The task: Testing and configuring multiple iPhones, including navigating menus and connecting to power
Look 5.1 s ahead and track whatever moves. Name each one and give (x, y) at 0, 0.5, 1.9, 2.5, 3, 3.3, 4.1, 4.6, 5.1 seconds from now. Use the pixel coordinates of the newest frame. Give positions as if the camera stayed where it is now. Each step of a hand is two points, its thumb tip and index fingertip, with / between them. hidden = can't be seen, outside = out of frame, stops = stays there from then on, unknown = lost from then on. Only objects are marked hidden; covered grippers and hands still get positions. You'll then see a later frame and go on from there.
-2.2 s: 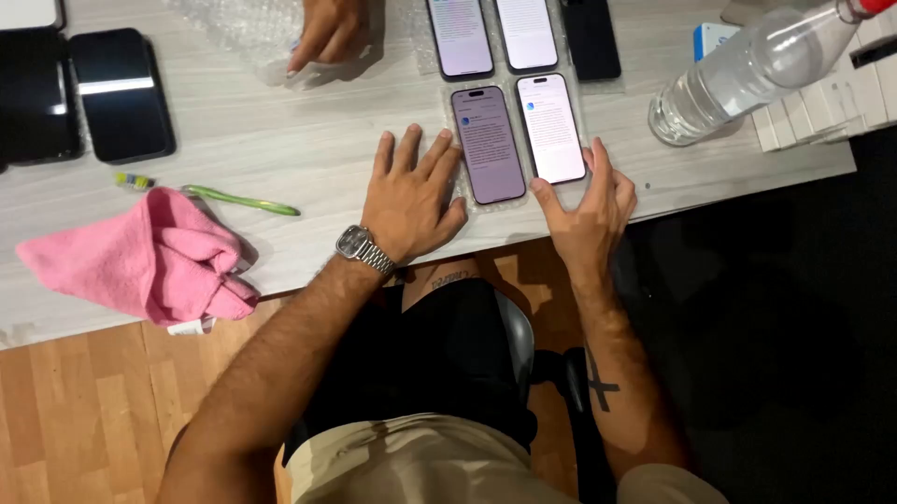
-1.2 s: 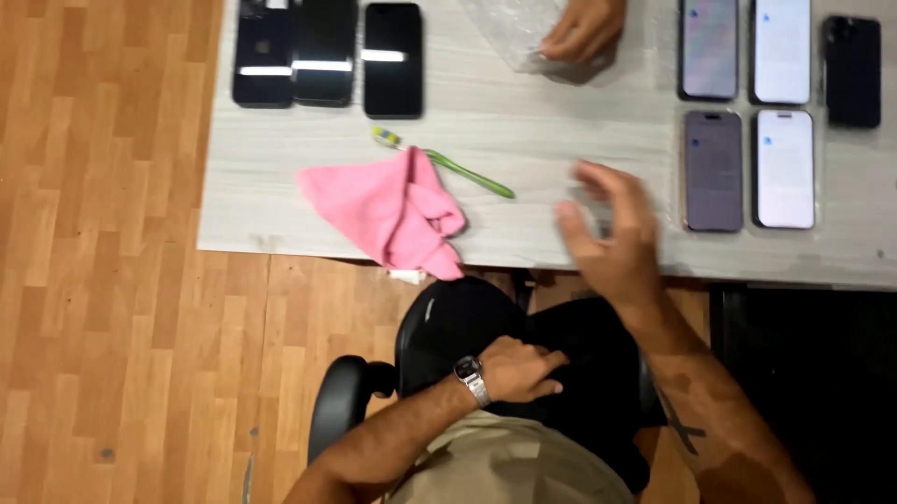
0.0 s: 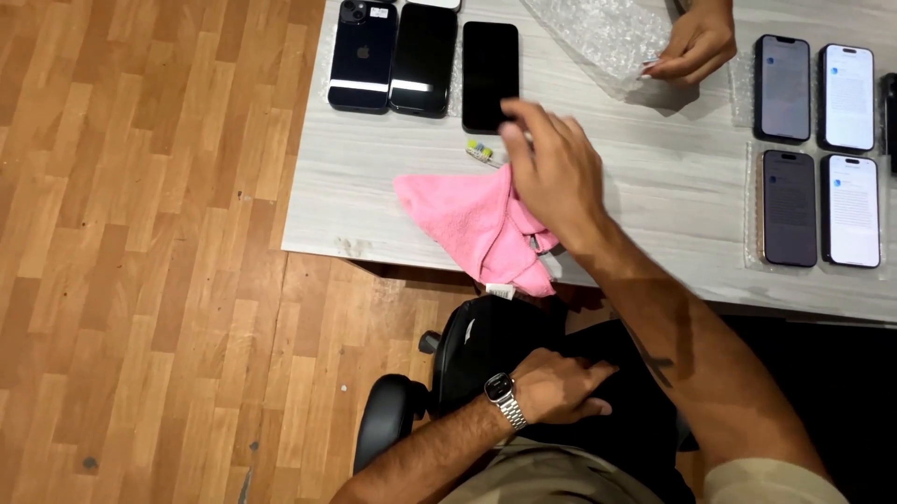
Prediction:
pink microfiber cloth: (474, 224) (488, 234) outside outside outside (896, 482) (754, 410) (818, 401) (672, 432)
left hand: (609, 408)/(617, 366) (632, 393)/(628, 370) (789, 435)/(787, 413) (744, 456)/(755, 427) (724, 451)/(737, 422) (757, 471)/(765, 437) (738, 420)/(720, 375) (657, 393)/(651, 333) (565, 388)/(587, 375)
right hand: (508, 129)/(501, 105) (538, 212)/(528, 206) outside outside outside outside outside outside (885, 424)/(806, 401)

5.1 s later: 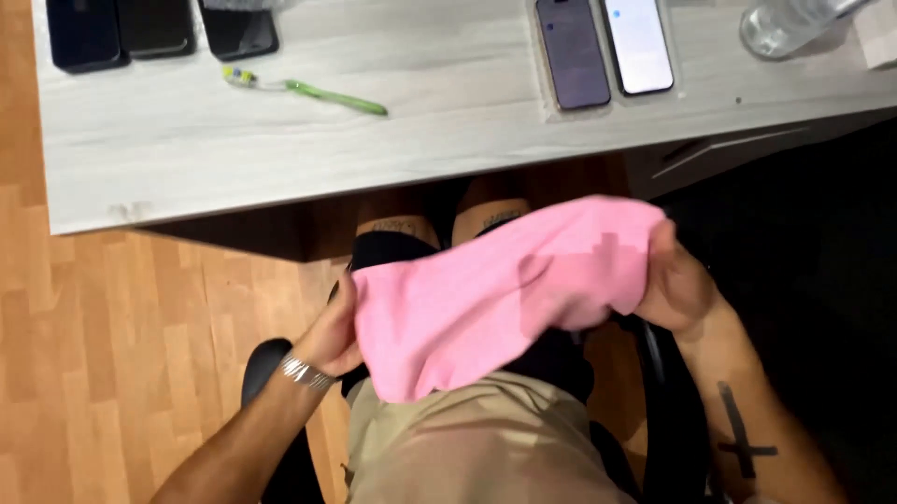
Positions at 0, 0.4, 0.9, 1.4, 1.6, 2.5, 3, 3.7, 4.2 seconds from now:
pink microfiber cloth: (498, 294) (500, 284) (527, 266) (443, 250) (433, 220) (490, 181) (516, 215) (494, 239) (510, 231)
left hand: (355, 275)/(405, 264) (400, 306)/(395, 282) (395, 257)/(390, 255) (257, 225)/(216, 219) (221, 222)/(221, 203) (220, 199)/(210, 199) (388, 229)/(386, 235) (470, 257)/(462, 220) (437, 239)/(420, 222)
right hand: (640, 216)/(585, 222) (573, 281)/(574, 237) (611, 291)/(623, 218) (644, 236)/(642, 150) (642, 218)/(633, 161) (749, 149)/(757, 141) (606, 160)/(609, 153) (506, 248)/(500, 215) (562, 200)/(564, 174)

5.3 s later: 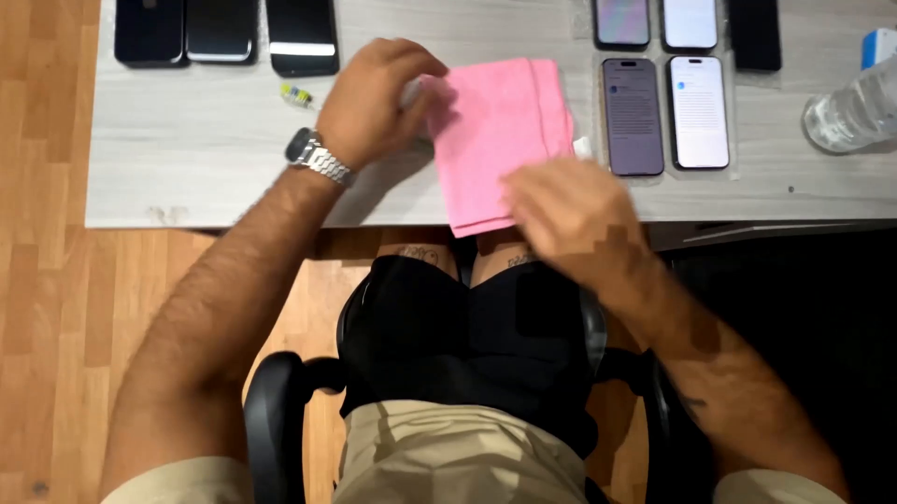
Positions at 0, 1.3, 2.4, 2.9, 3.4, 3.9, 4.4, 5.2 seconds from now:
pink microfiber cloth: (499, 137) (490, 126) (477, 122) stops
green toothbrush: (308, 99) (263, 127) (242, 117) stops
black iPhone: (303, 31) (303, 31) (299, 1) outside (507, 86) (495, 99) (473, 106) (514, 154)
left hand: (447, 87)/(446, 78) (260, 128)/(266, 125) (447, 294)/(457, 290) (433, 287)/(446, 282) (447, 290)/(453, 283) (446, 286)/(451, 278) (423, 220)/(424, 197) (454, 178)/(435, 79)
right hand: (503, 188)/(505, 185) (452, 129)/(469, 75) (240, 30)/outside (257, 22)/outside (474, 130)/(514, 38) (464, 140)/(473, 74) (439, 135)/(478, 59) (499, 198)/(534, 102)

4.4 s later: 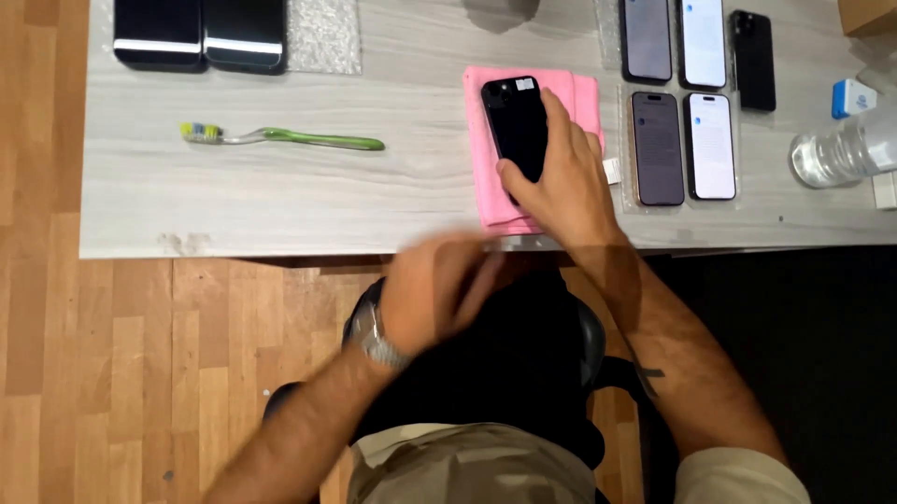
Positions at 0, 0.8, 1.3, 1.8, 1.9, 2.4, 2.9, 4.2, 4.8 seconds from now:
black iPhone: (517, 132) (556, 182) (525, 125) (541, 130) (548, 142) (543, 140) (528, 136) stops
left hand: (506, 258)/(505, 234) (498, 203)/(479, 101) (499, 205)/(479, 79) (498, 205)/(478, 77) (497, 206)/(482, 76) (495, 205)/(485, 89) (498, 202)/(487, 91) (514, 332)/(513, 305) (524, 329)/(519, 308)
right hand: (499, 164)/(545, 90) (556, 228)/(596, 136) (541, 134)/(574, 88) (575, 147)/(610, 94) (590, 147)/(612, 108) (523, 177)/(577, 88) (525, 145)/(575, 82) (580, 127)/(570, 108) (581, 128)/(566, 114)

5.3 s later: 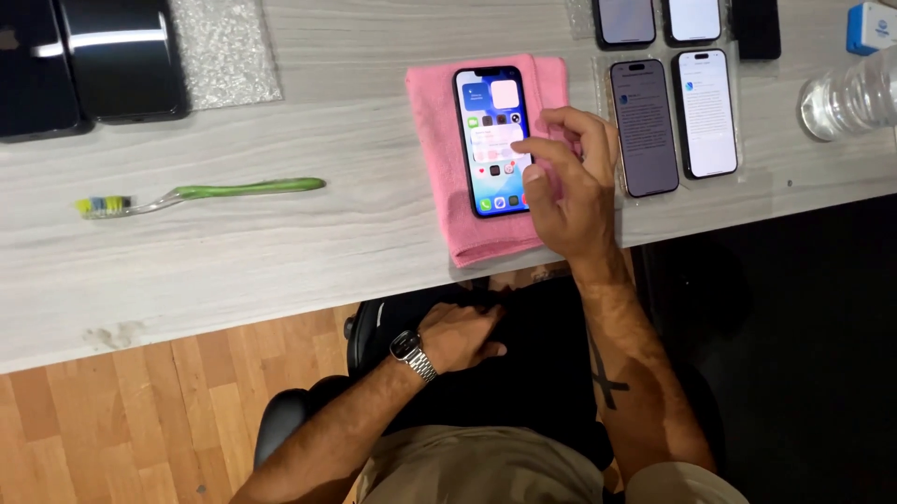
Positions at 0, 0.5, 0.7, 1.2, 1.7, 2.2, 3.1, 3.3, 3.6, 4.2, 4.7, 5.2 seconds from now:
right hand: (527, 169)/(512, 147) (524, 165)/(508, 140) (530, 163)/(514, 133) (541, 103)/(523, 64) (520, 143)/(528, 85) (529, 143)/(531, 82) (532, 140)/(518, 98) (520, 142)/(521, 87) (530, 115)/(511, 69) (536, 129)/(523, 98) (529, 153)/(518, 110) (476, 171)/(511, 95)

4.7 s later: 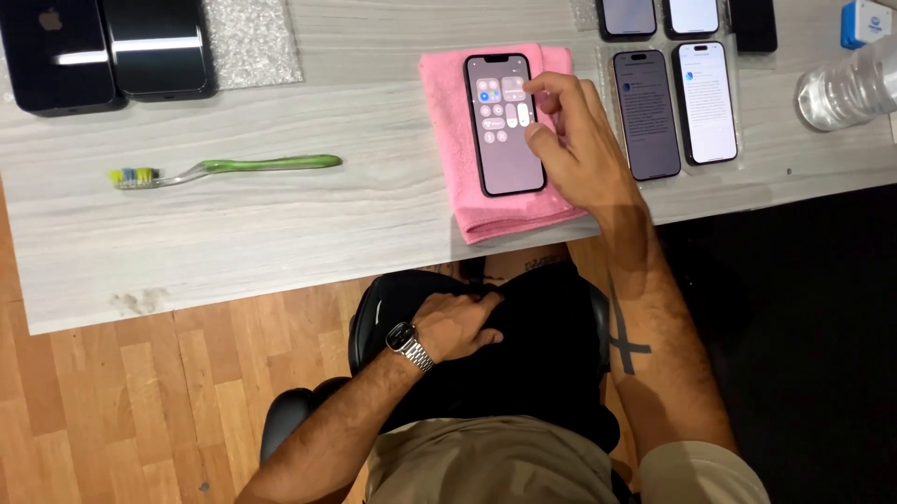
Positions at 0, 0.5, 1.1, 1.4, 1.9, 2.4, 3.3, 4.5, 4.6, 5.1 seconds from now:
right hand: (537, 131)/(527, 91) (488, 146)/(521, 74) (479, 162)/(496, 94) (497, 180)/(521, 107) (502, 187)/(529, 119) (495, 211)/(522, 166) (501, 173)/(537, 119) (542, 167)/(529, 126) (542, 163)/(523, 132) (466, 131)/(528, 60)

